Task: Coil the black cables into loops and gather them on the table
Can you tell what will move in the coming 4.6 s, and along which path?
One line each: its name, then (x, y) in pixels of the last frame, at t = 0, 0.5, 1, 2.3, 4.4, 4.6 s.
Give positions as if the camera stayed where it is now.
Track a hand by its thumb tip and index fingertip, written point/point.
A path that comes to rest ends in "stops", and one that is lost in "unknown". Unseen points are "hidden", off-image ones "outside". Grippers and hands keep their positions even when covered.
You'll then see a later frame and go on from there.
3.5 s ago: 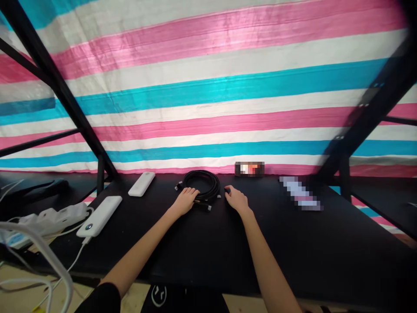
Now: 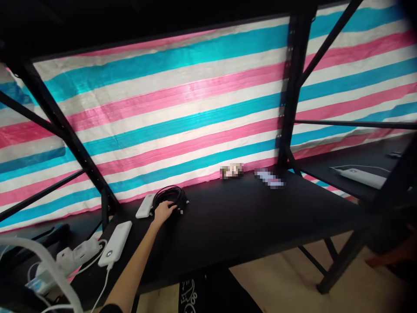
black cable: hidden (169, 190) (157, 201) (210, 225) (230, 287) (178, 212)
left hand: (176, 204)/(174, 201) (166, 191)/(165, 192) (182, 209)/(184, 205) (178, 222)/(179, 221) (128, 241)/(136, 238) (142, 220)/(152, 218)

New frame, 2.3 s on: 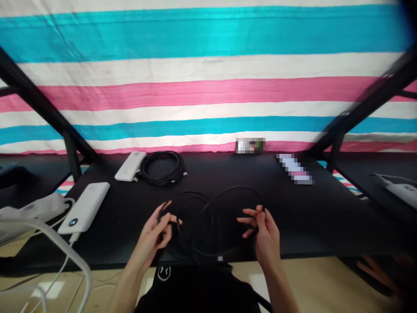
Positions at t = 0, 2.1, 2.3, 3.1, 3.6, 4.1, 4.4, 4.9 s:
black cable: (214, 223) outside (173, 272) (246, 224) (248, 208) (230, 170) (219, 169) (216, 187)
left hand: (169, 211)/(170, 202) (44, 290)/(75, 268) (44, 307)/(95, 278) (240, 239)/(237, 222) (238, 207)/(236, 209) (217, 177)/(216, 182) (207, 173)/(206, 172) (208, 174)/(207, 177)
right hand: (260, 209)/(256, 210) outside outside (259, 225)/(259, 230) (259, 215)/(261, 202) (249, 176)/(258, 193) (228, 172)/(233, 187) (231, 171)/(232, 170)

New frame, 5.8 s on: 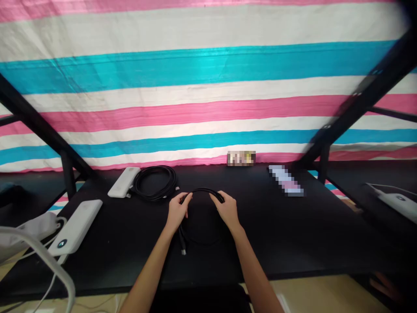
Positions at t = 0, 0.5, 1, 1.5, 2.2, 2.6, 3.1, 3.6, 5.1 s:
black cable: (203, 215) (205, 204) (217, 187) (206, 190) (202, 192) (208, 195) (201, 214) (197, 200) (201, 200)
left hand: (193, 193)/(193, 199) (173, 190)/(176, 189) (198, 199)/(190, 185) (194, 195)/(194, 192) (186, 191)/(180, 201) (190, 190)/(190, 197) (189, 193)/(179, 208) (180, 188)/(179, 203) (189, 192)/(188, 203)
right hand: (211, 194)/(212, 199) (224, 189)/(222, 189) (237, 187)/(233, 186) (230, 188)/(224, 189) (214, 193)/(211, 202) (229, 187)/(228, 182) (213, 190)/(210, 187) (207, 193)/(203, 192) (216, 189)/(212, 189)

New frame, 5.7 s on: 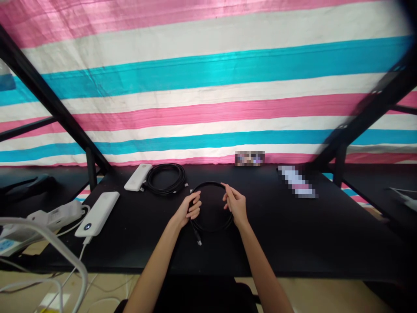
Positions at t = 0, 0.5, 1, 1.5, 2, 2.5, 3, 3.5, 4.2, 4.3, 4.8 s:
black cable: (212, 207) (210, 202) (207, 195) (209, 194) (211, 184) (210, 184) (211, 186) (211, 185) (210, 186) (210, 186) (211, 175)
left hand: (200, 192)/(194, 202) (195, 189)/(193, 197) (197, 184)/(196, 205) (203, 189)/(205, 201) (221, 198)/(227, 202) (213, 199)/(217, 199) (198, 186)/(190, 181) (197, 189)/(194, 186) (209, 194)/(208, 186) (212, 201)/(213, 195) (216, 187)/(216, 184)
right hand: (226, 185)/(221, 183) (229, 185)/(226, 182) (226, 187)/(228, 181) (230, 189)/(232, 181) (233, 189)/(233, 182) (234, 189)/(232, 185) (228, 192)/(231, 184) (225, 192)/(228, 182) (231, 188)/(229, 184) stops

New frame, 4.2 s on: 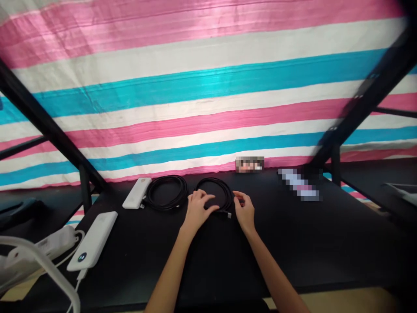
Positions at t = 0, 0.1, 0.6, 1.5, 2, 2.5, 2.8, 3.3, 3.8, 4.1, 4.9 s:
black cable: (214, 197) (214, 196) (214, 185) stops
black cable: hidden hidden hidden (167, 185) (168, 175) (237, 246) (228, 256) (219, 253) (213, 254) (211, 264) (210, 265)
left hand: (214, 206)/(212, 197) (218, 213)/(219, 206) (220, 198)/(220, 194) (178, 183)/(178, 187) (158, 182)/(164, 181) (225, 243)/(232, 240) (204, 230)/(202, 222) (195, 226)/(193, 225) (191, 224)/(190, 223) (189, 227)/(191, 234) (184, 239)/(194, 238)
right hand: (236, 197)/(233, 193) (238, 197)/(235, 194) (239, 198)/(235, 194) (239, 198)/(236, 195) (239, 198)/(236, 196) (236, 198)/(231, 197) (229, 200)/(224, 204) (232, 198)/(223, 206) (215, 215)/(213, 214) (215, 227)/(212, 221) (220, 224)/(217, 220)

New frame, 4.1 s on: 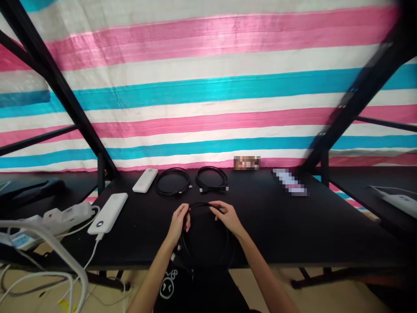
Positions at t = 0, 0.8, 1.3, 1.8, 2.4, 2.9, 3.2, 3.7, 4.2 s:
black cable: (206, 236) (205, 238) (209, 231) (207, 231) (206, 224) (206, 226) (204, 227) (207, 234) (205, 238)
left hand: (190, 205)/(191, 212) (185, 212)/(193, 215) (189, 213)/(190, 205) (192, 213)/(191, 206) (191, 215)/(184, 209) (191, 214)/(185, 209) (191, 212)/(187, 206) stops
right hand: (211, 208)/(210, 204) (216, 207)/(214, 204) (227, 201)/(223, 198) (226, 207)/(220, 209) (220, 210)/(216, 214) (219, 212)/(215, 216) (218, 211)/(215, 215) (220, 209)/(216, 212) (220, 213)/(212, 215)

